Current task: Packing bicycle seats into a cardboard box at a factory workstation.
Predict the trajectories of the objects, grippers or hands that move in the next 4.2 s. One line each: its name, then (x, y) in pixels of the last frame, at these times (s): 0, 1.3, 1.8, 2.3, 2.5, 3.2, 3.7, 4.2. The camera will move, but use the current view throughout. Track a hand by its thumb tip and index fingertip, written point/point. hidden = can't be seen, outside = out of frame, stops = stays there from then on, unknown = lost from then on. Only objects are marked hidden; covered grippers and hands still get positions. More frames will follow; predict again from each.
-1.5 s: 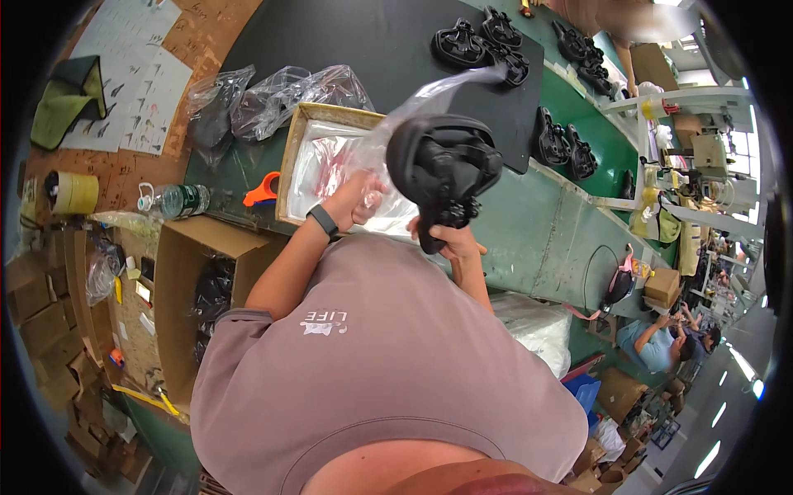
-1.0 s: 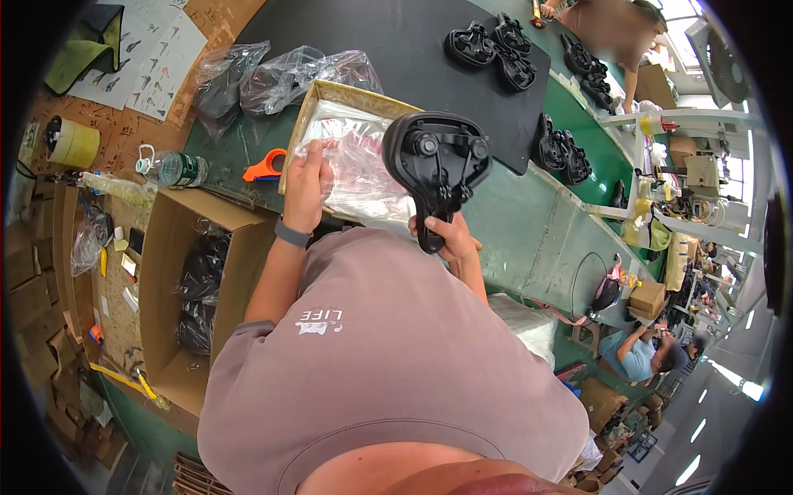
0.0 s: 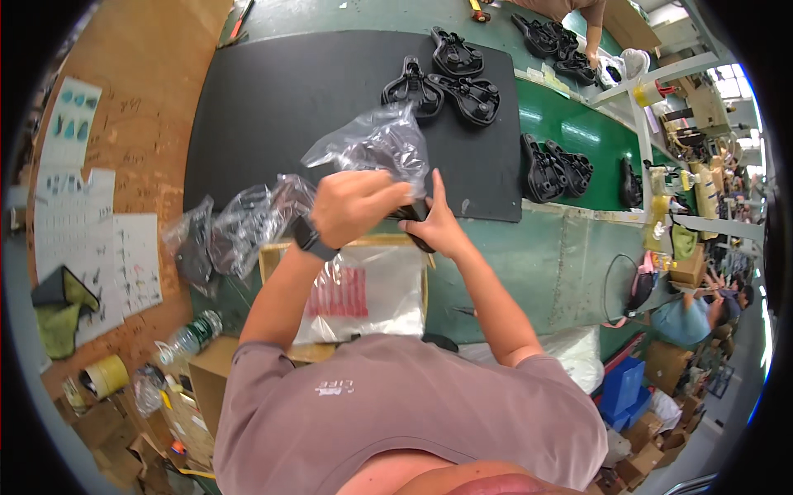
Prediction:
black bicycle seat: (394, 167) hidden hidden (215, 202) stops
black bicycle seat: (413, 94) (424, 93) (412, 192) stops
black bicycle seat: (455, 54) (467, 61) (490, 178) (502, 299) (498, 293) (490, 302) (438, 296) (413, 290)
left hand: (392, 194)/(394, 188) (433, 134)/(431, 92) (425, 221)/(420, 203) (410, 297)/(400, 290) (394, 287)/(389, 285) (410, 281)/(404, 278) (392, 286)/(395, 285) (331, 290)/(335, 289)
right hand: (406, 217)/(432, 180) (449, 71)/(464, 63) (491, 190)/(494, 196) (518, 296)/(507, 292) (506, 308)/(513, 300) (475, 325)/(482, 320) (419, 345)/(434, 327) (400, 339)/(411, 321)

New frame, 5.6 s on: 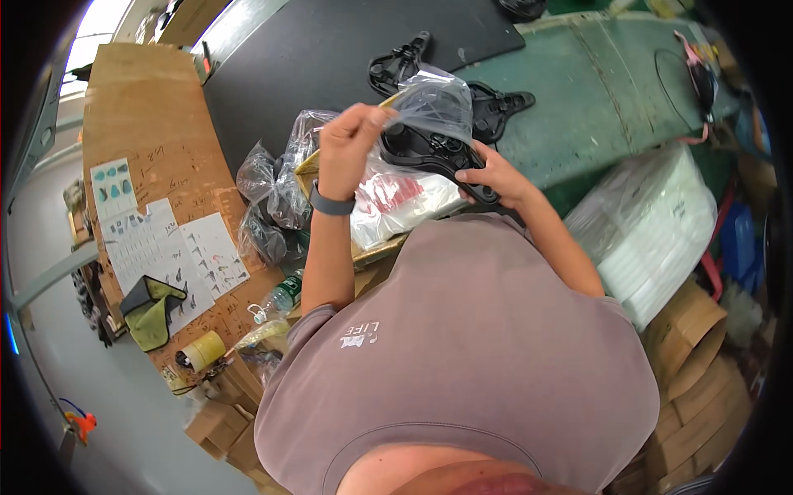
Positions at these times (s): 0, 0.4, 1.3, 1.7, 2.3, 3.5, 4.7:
black bicycle seat: (398, 67) (398, 67) (398, 67) (398, 67) (398, 67) (525, 121) (428, 174)
black bicycle seat: (431, 146) (333, 91) (306, 93) stops
black bicycle seat: (496, 111) (496, 111) (545, 170) (428, 147) (399, 145) (303, 134) (303, 134)
clear plastic bag: (431, 105) (323, 102) (315, 101) (315, 101) (315, 101) hidden hidden
left hand: (384, 121)/(393, 124) (291, 149)/(297, 144) (437, 149)/(440, 149) (419, 178)/(422, 175) (324, 165)/(330, 160) (451, 153)/(442, 155) (398, 190)/(395, 182)
right hand: (454, 176)/(448, 146) (519, 92)/(504, 68) (544, 193)/(565, 185) (446, 189)/(442, 177) (435, 176)/(419, 121) (531, 140)/(555, 143) (467, 170)/(437, 142)

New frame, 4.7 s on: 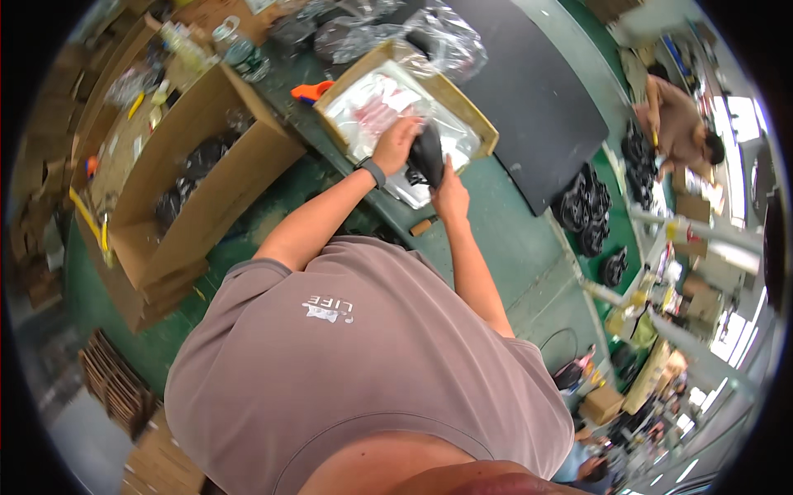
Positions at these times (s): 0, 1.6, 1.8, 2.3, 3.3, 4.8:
black bicycle seat: (425, 155) (198, 130) (246, 149) (241, 143) (189, 146) hidden
black bicycle seat: (440, 43) (443, 42) outside (191, 97) (224, 117) hidden
left hand: (416, 131)/(421, 127) (191, 161)/(186, 148) (222, 151)/(236, 143) (238, 147)/(241, 135) (192, 186)/(191, 168) (279, 227)/(290, 215)
right hand: (436, 188)/(455, 156) (463, 50)/(461, 55) (447, 29)/(460, 35) (220, 130)/(226, 105) (207, 124)/(215, 109) (386, 325)/(388, 330)

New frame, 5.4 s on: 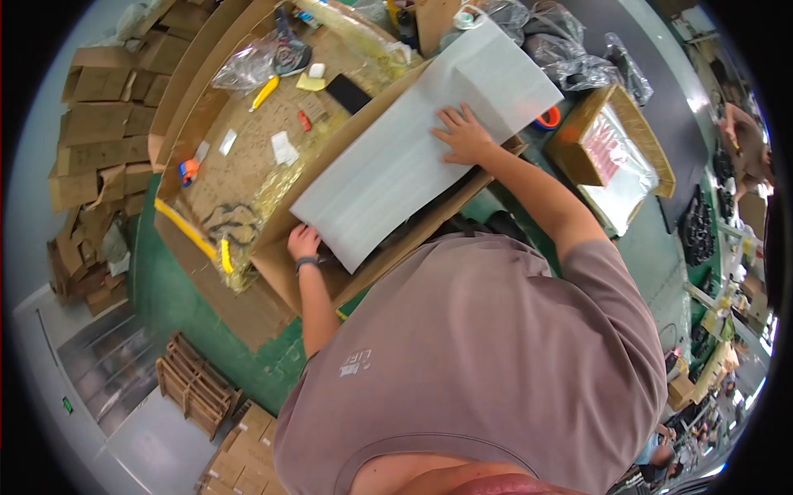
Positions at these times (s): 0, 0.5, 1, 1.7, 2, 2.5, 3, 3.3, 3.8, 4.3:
black bicycle seat: (555, 25) (555, 25) (555, 25) (555, 25) (555, 25) (539, 16) (548, 17) (584, 39) (356, 214) (345, 216)
bagged bicycle seat: (506, 17) (506, 17) (506, 17) (480, 34) (512, 13) (477, 75) (324, 233) (320, 248) (336, 251) (321, 257)
bagged bicycle seat: (551, 56) (551, 56) (551, 56) (551, 56) (551, 56) (551, 56) (551, 56) (551, 56) (551, 56) (535, 53)
white foam sheet: (421, 146) (417, 143) (410, 160) (403, 173) (404, 160) stops
left hand: (313, 229)/(307, 225) (423, 155)/(410, 132) (452, 169)/(435, 139) (437, 178)/(417, 154) (427, 175)/(405, 152) (524, 103)/(506, 98) (394, 215)/(369, 214) (324, 275)/(306, 264) (315, 242)/(311, 231) (365, 207)/(338, 205)
right hand: (438, 149)/(430, 122) (491, 121)/(484, 97) (542, 37)/(539, 29) (507, 35)/(480, 13) (540, 41)/(537, 11) (546, 9)/(571, 20) (557, 7)/(565, 10) (601, 69)/(587, 66) (366, 228)/(369, 225) (544, 55)/(541, 31)

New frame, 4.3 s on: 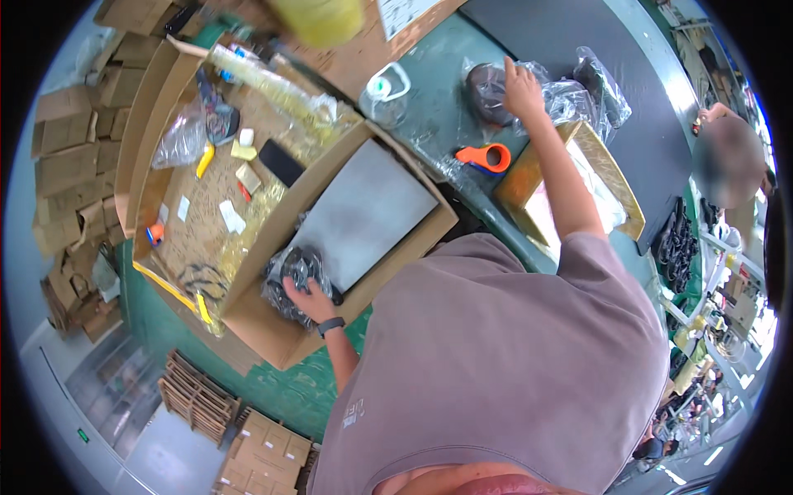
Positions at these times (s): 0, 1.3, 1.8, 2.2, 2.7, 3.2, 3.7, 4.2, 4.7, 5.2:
black bicycle seat: (602, 89) (602, 89) (602, 89) (602, 89) (571, 65) (388, 228) (326, 248) (326, 248) hidden hidden
bagged bicycle seat: (493, 93) (366, 229) (348, 260) (340, 267) (341, 269) (341, 269) (341, 269) (341, 269) (341, 269) hidden
bagged bicycle seat: (564, 104) (531, 68) (349, 210) (336, 214) (336, 214) (336, 214) (336, 214) (336, 214) (336, 214) hidden
long cardboard box: (337, 245) (337, 245) (337, 245) (337, 245) (337, 245) (337, 245) (338, 251) (336, 238) (338, 229) (334, 239)
left hand: (311, 279)/(288, 277) (338, 250)/(327, 237) (342, 260)/(346, 245) (363, 285)/(340, 271) (385, 257)/(358, 247) (333, 302)/(309, 298) (253, 324)/(260, 325) (317, 337)/(291, 309) (350, 282)/(331, 262) (349, 280)/(335, 261)
right hand: (504, 95)/(502, 64) (584, 107)/(585, 87) (371, 237)/(373, 200) (439, 142)/(429, 131) (580, 75)/(579, 75) (400, 191)/(375, 192) (379, 168)/(393, 138) (402, 250)/(392, 205) (369, 204)/(354, 172) (350, 251)/(326, 222)

